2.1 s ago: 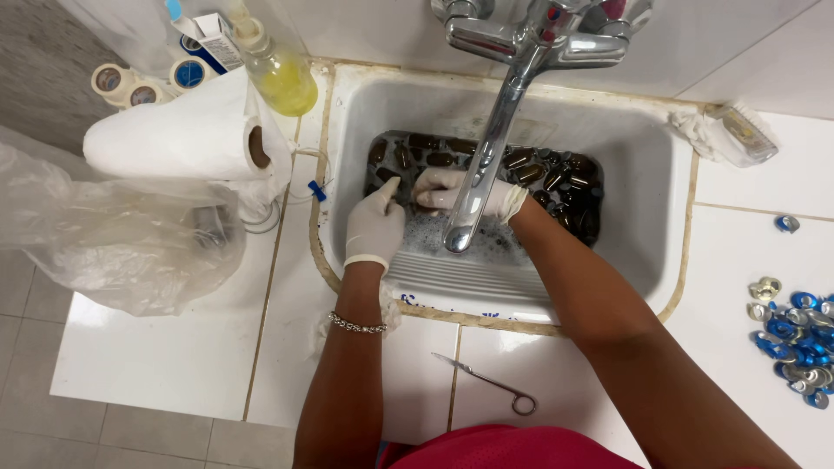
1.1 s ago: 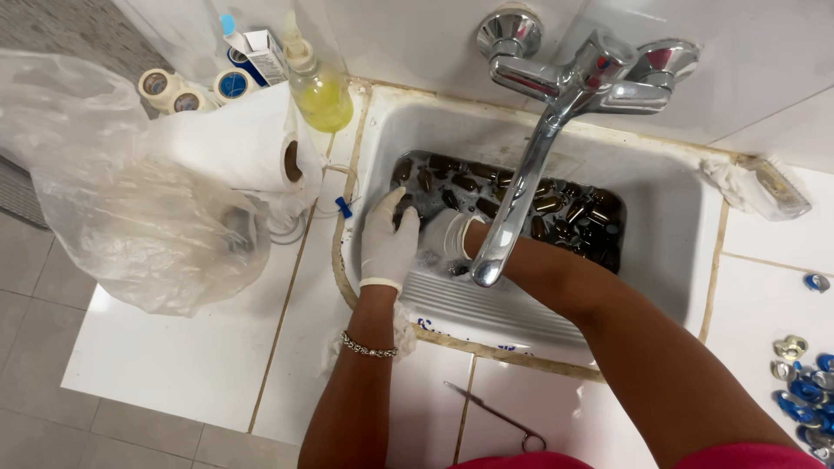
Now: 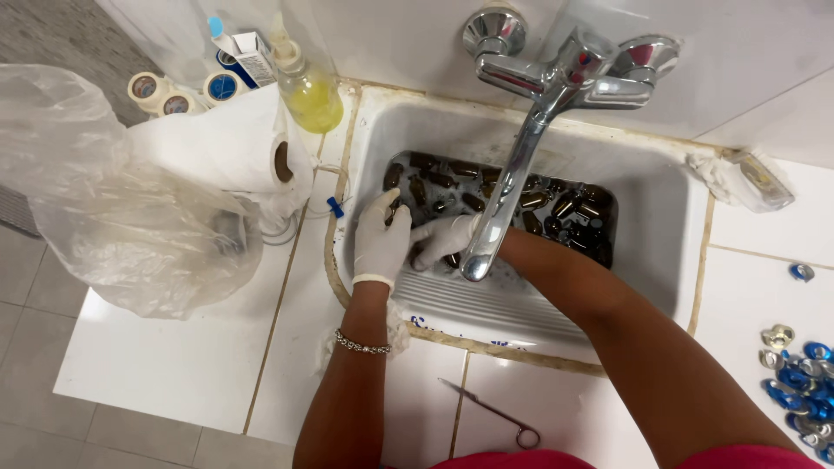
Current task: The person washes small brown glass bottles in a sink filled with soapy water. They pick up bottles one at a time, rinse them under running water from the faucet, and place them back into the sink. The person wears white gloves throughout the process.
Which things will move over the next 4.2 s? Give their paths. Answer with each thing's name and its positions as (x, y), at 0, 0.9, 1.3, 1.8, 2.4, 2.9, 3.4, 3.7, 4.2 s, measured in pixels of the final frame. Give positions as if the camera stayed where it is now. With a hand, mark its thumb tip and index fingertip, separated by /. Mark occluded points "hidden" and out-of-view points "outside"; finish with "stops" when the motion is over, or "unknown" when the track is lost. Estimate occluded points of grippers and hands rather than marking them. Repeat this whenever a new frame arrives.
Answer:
left hand: (402, 205)/(397, 187) (419, 198)/(420, 214) (428, 203)/(416, 209) (429, 217)/(415, 193) (412, 207)/(415, 191) (416, 205)/(416, 191) (428, 210)/(424, 191) (429, 215)/(426, 202) (432, 219)/(430, 208)
right hand: (417, 274)/(398, 259) (435, 219)/(418, 203) (449, 217)/(428, 210) (428, 219)/(419, 193) (452, 235)/(447, 206) (459, 244)/(454, 242) (438, 205)/(423, 185) (447, 215)/(428, 193) (460, 207)/(434, 196)

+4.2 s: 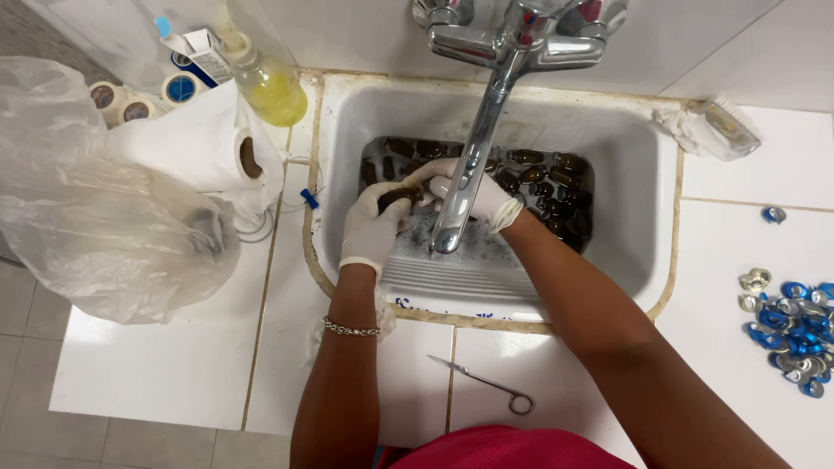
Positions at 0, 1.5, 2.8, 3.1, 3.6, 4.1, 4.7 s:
small brown glass bottle: hidden hidden (393, 201) (392, 200) (413, 198) hidden hidden
left hand: (405, 200)/(402, 190) (384, 191)/(362, 175) (394, 194)/(391, 188) (387, 197)/(382, 188) (383, 191)/(359, 176) (375, 186)/(358, 173) (377, 187)/(360, 173)
right hand: (433, 187)/(406, 178) (433, 211)/(432, 203) (415, 204)/(396, 187) (413, 212)/(389, 176) (426, 200)/(407, 176) (422, 207)/(404, 180) (396, 208)/(384, 190)

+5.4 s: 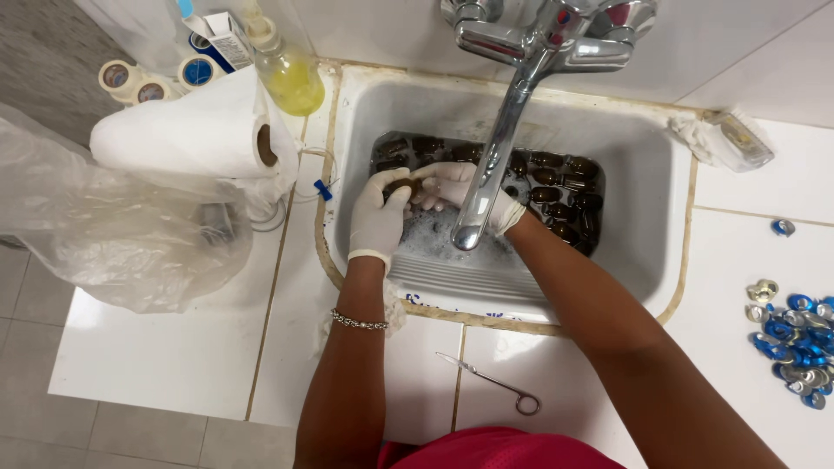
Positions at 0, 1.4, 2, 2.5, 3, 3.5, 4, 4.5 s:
left hand: (405, 187)/(407, 172) (394, 183)/(365, 171) (394, 184)/(368, 169) (396, 182)/(369, 168) (396, 183)/(395, 170) (398, 184)/(391, 172) (383, 185)/(360, 170) (389, 182)/(371, 170)
right hand: (424, 184)/(411, 177) (456, 210)/(448, 201) (435, 187)/(438, 178) (421, 209)/(408, 199) (424, 186)/(395, 161) (442, 191)/(410, 171) (421, 200)/(403, 177) (429, 218)/(424, 220)

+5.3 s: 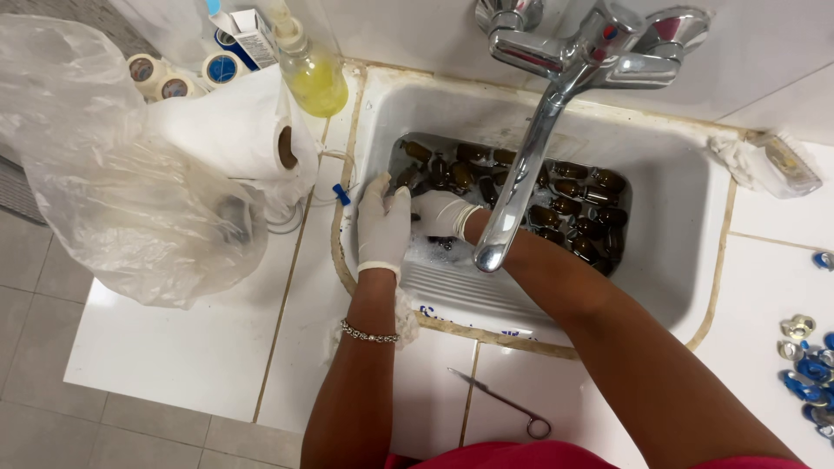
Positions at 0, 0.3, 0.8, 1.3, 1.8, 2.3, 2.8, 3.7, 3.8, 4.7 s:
small brown glass bottle: hidden (403, 199) (429, 195) (424, 205) hidden hidden hidden hidden hidden hidden
small brown glass bottle: hidden hidden hidden hidden hidden hidden hidden (457, 209) (458, 213) (440, 195)
left hand: (406, 188)/(388, 176) (415, 193)/(392, 175) (434, 199)/(433, 183) (443, 202)/(427, 183) (403, 187)/(391, 173) (402, 189)/(391, 173) (403, 189)/(391, 172) (443, 216)/(452, 193) (435, 217)/(447, 196) (432, 199)/(429, 184)
right hand: (407, 229)/(407, 222) (422, 201)/(408, 188) (460, 208)/(431, 182) (432, 216)/(416, 188) (446, 212)/(434, 202) (433, 210)/(430, 211) (404, 220)/(409, 216) (463, 183)/(449, 191) (461, 197)/(450, 198) (459, 242)/(459, 238)

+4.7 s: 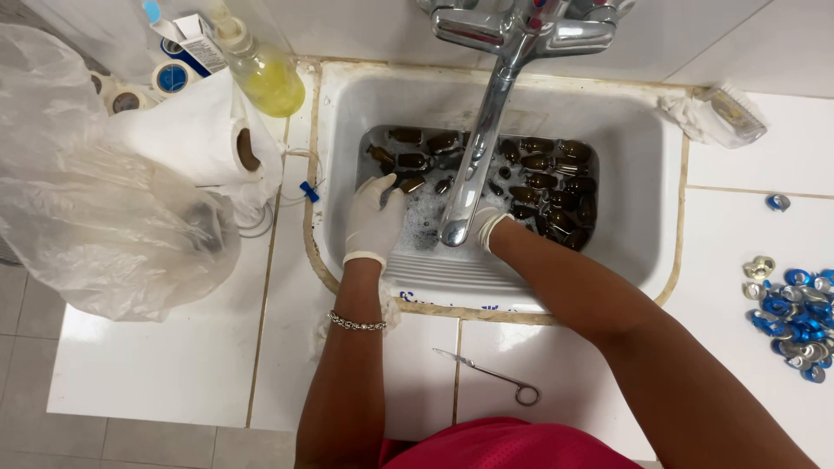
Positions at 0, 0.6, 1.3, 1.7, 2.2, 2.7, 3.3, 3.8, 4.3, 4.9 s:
small brown glass bottle: hidden hidden hidden (429, 219) (401, 193) (389, 195) (372, 172) hidden hidden hidden
left hand: (399, 191)/(396, 176) (395, 190)/(392, 176) (397, 191)/(391, 177) (404, 196)/(393, 182) (410, 202)/(402, 180) (401, 205)/(366, 175) (371, 183)/(344, 171) (367, 180)/(344, 168) (367, 184)/(349, 171) (396, 190)/(403, 170)
right hand: (436, 232)/(436, 228) (422, 187)/(439, 166) (421, 219)/(427, 210) (416, 205)/(410, 197) (419, 183)/(401, 176) (398, 194)/(386, 176) (415, 200)/(403, 193) (423, 181)/(418, 180) (375, 174)/(375, 166) (408, 157)/(413, 181)

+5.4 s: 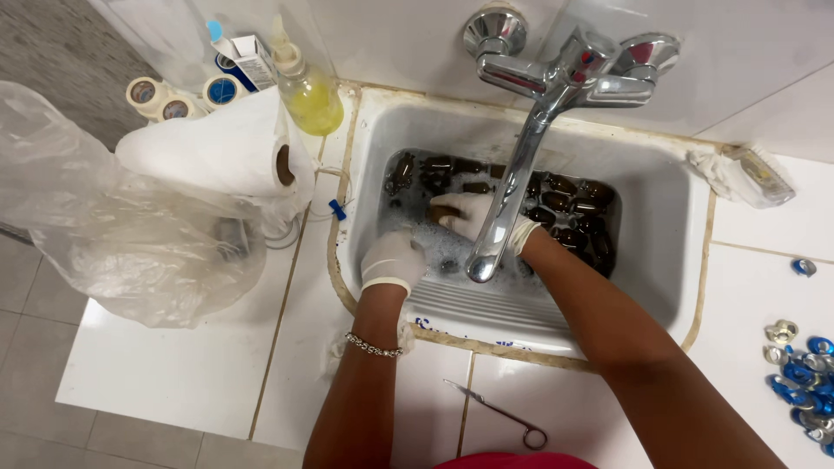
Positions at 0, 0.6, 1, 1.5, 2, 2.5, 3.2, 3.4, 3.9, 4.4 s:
small brown glass bottle: hidden hidden hidden (417, 202) (418, 208) (414, 222) hidden hidden hidden hidden
left hand: (414, 244)/(418, 243) (421, 262)/(419, 260) (420, 250)/(416, 244) (423, 204)/(415, 188) (413, 203)/(416, 200) (413, 220)/(411, 210) (419, 216)/(393, 198) (422, 217)/(397, 200) (425, 220)/(404, 205) (427, 221)/(406, 206)
right hand: (440, 218)/(431, 203) (440, 187)/(432, 182) (405, 194)/(397, 178) (418, 188)/(417, 211) (442, 206)/(422, 194) (453, 224)/(430, 180) (443, 230)/(429, 224) (464, 227)/(449, 213) (464, 242)/(444, 210) (457, 248)/(456, 248)

